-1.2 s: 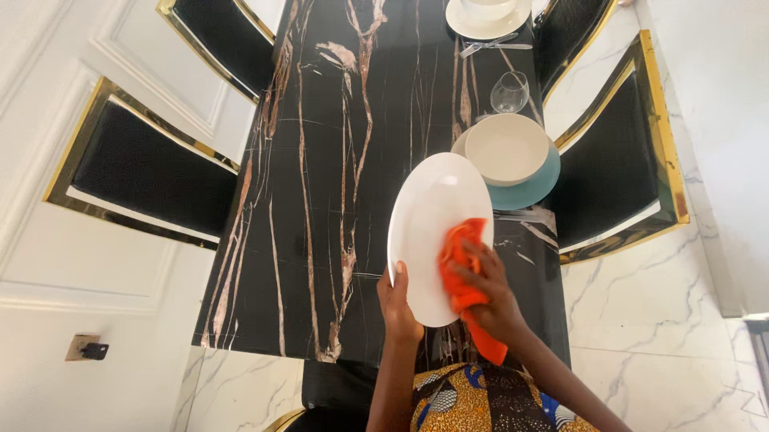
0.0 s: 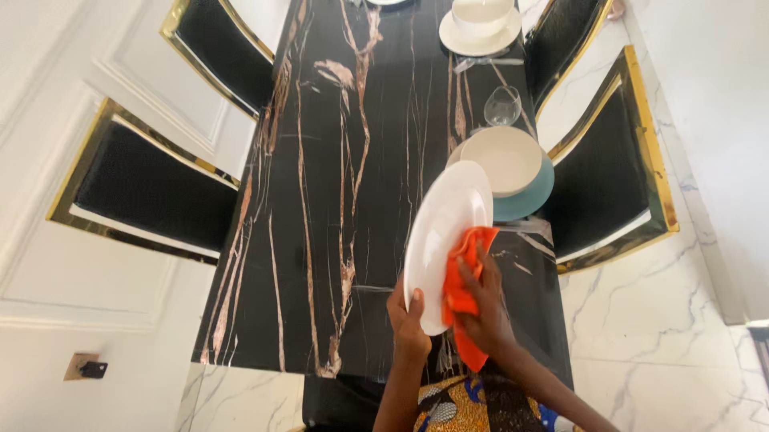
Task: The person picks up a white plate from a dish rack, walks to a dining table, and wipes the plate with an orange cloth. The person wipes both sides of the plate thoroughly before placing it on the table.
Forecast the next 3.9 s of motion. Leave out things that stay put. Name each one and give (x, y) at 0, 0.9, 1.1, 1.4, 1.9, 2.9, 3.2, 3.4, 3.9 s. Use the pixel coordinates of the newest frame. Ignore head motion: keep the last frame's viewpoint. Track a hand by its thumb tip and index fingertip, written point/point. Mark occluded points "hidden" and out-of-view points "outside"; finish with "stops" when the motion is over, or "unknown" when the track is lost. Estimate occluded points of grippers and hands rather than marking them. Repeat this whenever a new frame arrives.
white plate: (448, 246) (456, 252) (459, 259) (471, 268) (457, 273) (431, 285) (369, 291) (351, 299) (349, 322)
orange cloth: (467, 288) (456, 269) (496, 255) (457, 252) (490, 245) (403, 300) (408, 333) (420, 327) (450, 294)
left hand: (417, 290)/(422, 264) (409, 283)/(427, 272) (422, 297)/(435, 283) (428, 297)/(442, 285) (419, 295)/(421, 287) (381, 303)/(401, 293) (319, 323)/(340, 301) (307, 332)/(322, 314) (296, 356)/(317, 334)
right hand: (456, 303)/(459, 260) (452, 298)/(446, 265) (477, 257)/(487, 221) (450, 288)/(440, 252) (481, 223)/(497, 188) (407, 325)/(381, 294) (420, 359)/(383, 358) (433, 336)/(396, 341) (428, 293)/(416, 278)

